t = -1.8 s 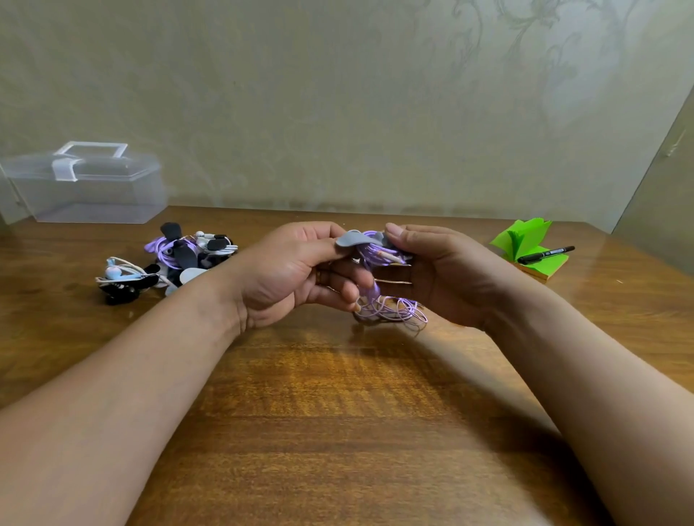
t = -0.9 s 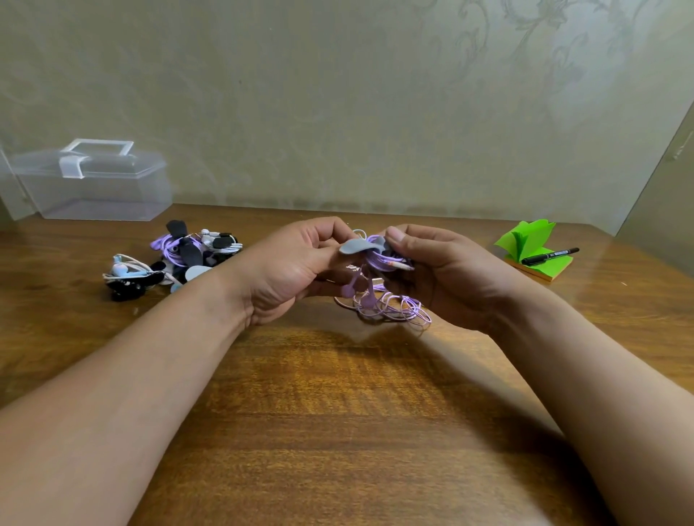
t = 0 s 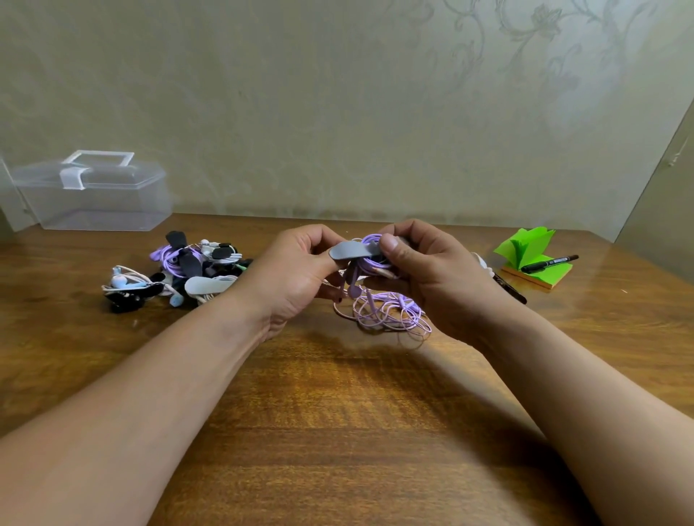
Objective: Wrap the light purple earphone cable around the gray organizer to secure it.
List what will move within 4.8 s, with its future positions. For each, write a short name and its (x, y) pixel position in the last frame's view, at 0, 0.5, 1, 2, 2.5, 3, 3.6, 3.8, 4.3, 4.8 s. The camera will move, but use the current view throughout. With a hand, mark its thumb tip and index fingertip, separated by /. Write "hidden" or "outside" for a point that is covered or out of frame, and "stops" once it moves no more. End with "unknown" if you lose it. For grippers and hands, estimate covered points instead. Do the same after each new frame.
light purple earphones on gray organizer: (369, 254) (368, 248) (372, 280) (372, 283) (380, 295) (359, 257) (369, 255) (370, 260) (358, 254) (357, 265)
left hand: (351, 256)/(353, 257) (344, 248)/(348, 247) (359, 259)/(355, 272) (362, 266)/(357, 271) (375, 287)/(375, 292) (359, 266)/(372, 264) (361, 259)/(383, 252) (361, 251)/(384, 260) (356, 241)/(372, 256) (348, 252)/(366, 269)
right hand: (383, 243)/(377, 247) (383, 238)/(377, 241) (380, 265)/(378, 266) (376, 258)/(375, 263) (383, 268)/(384, 273) (378, 255)/(379, 259) (386, 251)/(385, 253) (382, 256)/(383, 261) (371, 253)/(367, 273) (378, 263)/(377, 265)

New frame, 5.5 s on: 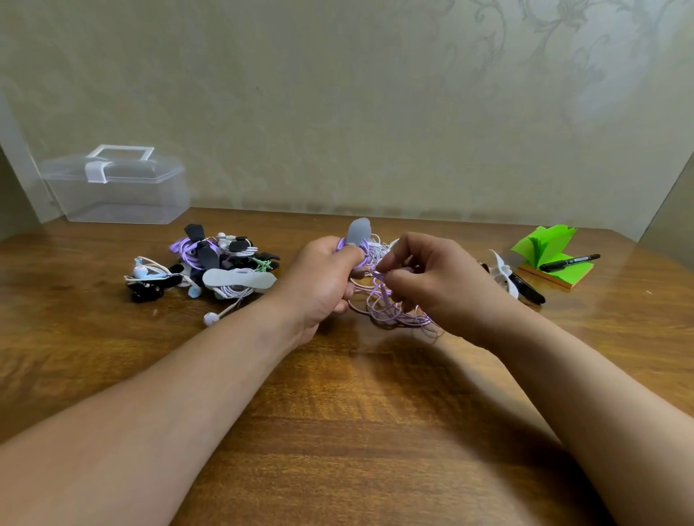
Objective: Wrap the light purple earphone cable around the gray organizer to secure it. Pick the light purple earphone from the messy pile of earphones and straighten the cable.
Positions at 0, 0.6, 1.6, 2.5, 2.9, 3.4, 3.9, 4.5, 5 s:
light purple earphones on gray organizer: (356, 245) (368, 251) (376, 258) (377, 255) (372, 260) (360, 248) (233, 249) (225, 255) (225, 255)
left hand: (356, 253)/(361, 263) (372, 259)/(374, 263) (380, 253)/(388, 278) (374, 255)/(372, 254) (368, 253)/(372, 248) (355, 241)/(359, 234) (240, 232)/(240, 237) (192, 200)/(184, 183) (354, 250)/(363, 241)
right hand: (391, 279)/(384, 275) (396, 262)/(394, 257) (388, 241)/(378, 253) (372, 272)/(378, 239) (372, 277)/(377, 239) (355, 267)/(365, 225) (347, 269)/(353, 237) (359, 255)/(358, 235) (437, 231)/(423, 223)

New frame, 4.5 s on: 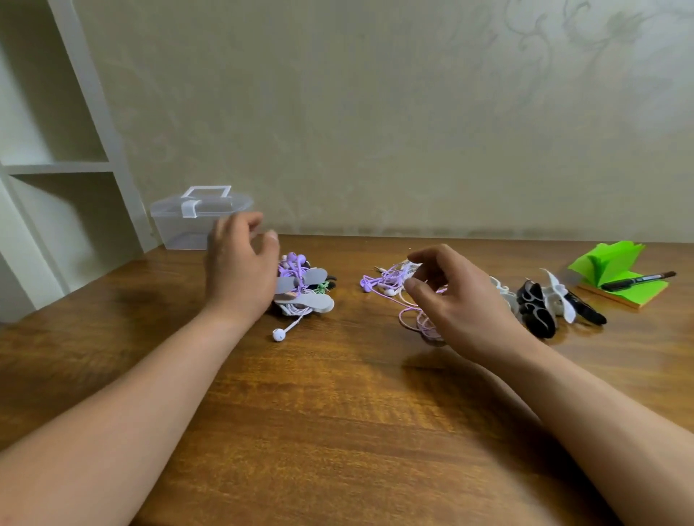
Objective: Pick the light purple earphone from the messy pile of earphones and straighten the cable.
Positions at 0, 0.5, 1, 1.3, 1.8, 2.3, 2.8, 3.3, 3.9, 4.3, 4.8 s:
light purple earphones: (421, 321) (421, 321) (452, 315) (439, 299) (518, 250) (459, 294) (466, 308) (432, 298) (439, 303) (473, 196) (518, 267)
left hand: (269, 232)/(263, 218) (405, 271)/(414, 263) (425, 305)/(424, 306) (419, 264)/(423, 270) (442, 279)/(452, 255) (422, 258)/(434, 272) (426, 259)/(419, 271) (405, 219)/(411, 235) (423, 231)/(435, 241) (381, 200)/(386, 223) (439, 252)/(445, 272)
right hand: (411, 277)/(410, 258) (486, 252)/(471, 246) (500, 278)/(467, 279) (443, 271)/(433, 284) (511, 209)/(494, 226) (475, 250)/(469, 265) (553, 181)/(531, 152) (472, 240)/(466, 251) (472, 234)/(473, 237) (570, 197)/(555, 222) (511, 205)/(472, 252)

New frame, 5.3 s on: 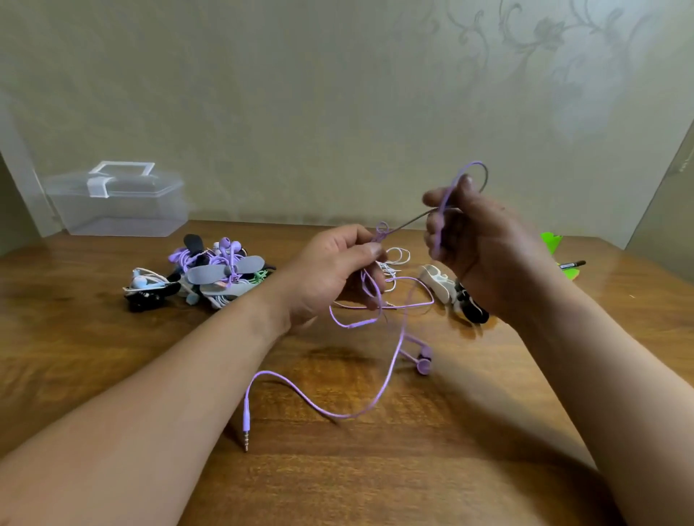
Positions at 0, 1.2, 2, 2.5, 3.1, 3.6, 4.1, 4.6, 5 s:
light purple earphones: (418, 219) (417, 225) (390, 249) (407, 212) (402, 234) (403, 227) (382, 278) (427, 324) (401, 324)
left hand: (375, 250)/(381, 259) (354, 231)/(354, 248) (348, 222)/(344, 234) (361, 233)/(359, 230) (341, 224)/(352, 238) (319, 195)/(317, 217) (339, 223)/(315, 244) (377, 247)/(349, 269) (370, 230)/(375, 245)
right hand: (454, 185)/(425, 205) (435, 228)/(428, 236) (394, 259)/(393, 282) (428, 233)/(424, 253) (425, 215)/(412, 238) (442, 212)/(428, 225) (406, 297)/(406, 295) (391, 245)/(383, 262) (431, 230)/(376, 234)

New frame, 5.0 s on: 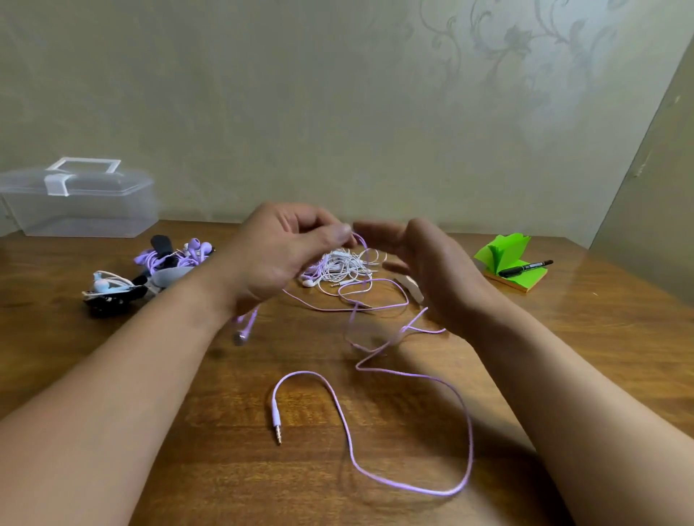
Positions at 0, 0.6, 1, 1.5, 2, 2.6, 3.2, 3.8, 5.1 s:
light purple earphones: (374, 325) (360, 325) (378, 349) (373, 356) (383, 336) (390, 313) (352, 266) (364, 272) (345, 220)
left hand: (342, 231)/(348, 247) (340, 263)/(317, 274) (344, 284)/(319, 290) (345, 301)/(343, 310) (332, 278)/(335, 294) (354, 289)/(379, 262) (345, 253)/(350, 214) (356, 278)/(387, 261) (350, 224)/(371, 197)
right hand: (403, 231)/(350, 235) (346, 258)/(346, 290) (349, 277)/(345, 289) (332, 280)/(310, 264) (361, 260)/(368, 276) (380, 236)/(384, 251) (355, 268)/(346, 289) (389, 235)/(383, 228) (360, 254)/(352, 270)

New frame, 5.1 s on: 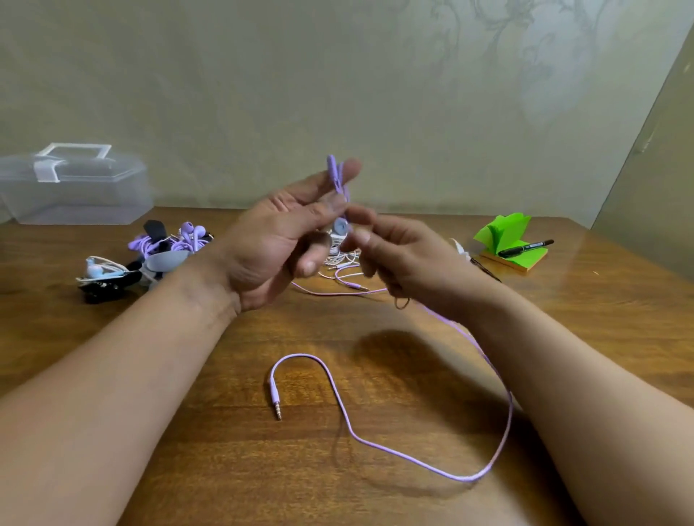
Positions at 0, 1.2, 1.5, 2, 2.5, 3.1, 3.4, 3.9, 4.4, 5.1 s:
light purple earphones: (339, 197) (336, 200) (338, 224) (372, 240) (339, 218) (373, 257) (366, 211) (347, 231) (364, 210) (368, 245)
left hand: (344, 201)/(366, 173) (339, 211)/(357, 184) (328, 244)/(342, 245) (358, 254)/(395, 245) (325, 236)/(341, 237) (368, 269)/(347, 301) (363, 217)/(381, 250) (340, 247)/(341, 264) (363, 215)/(395, 228) (365, 253)/(375, 286)
right hand: (356, 233)/(348, 250) (348, 241)/(350, 250) (351, 247)/(351, 267) (389, 216)/(390, 232) (347, 248)/(341, 267) (387, 228)/(395, 233) (367, 219)/(376, 242) (356, 237)/(371, 256) (358, 225)/(370, 254) (380, 216)/(372, 223)

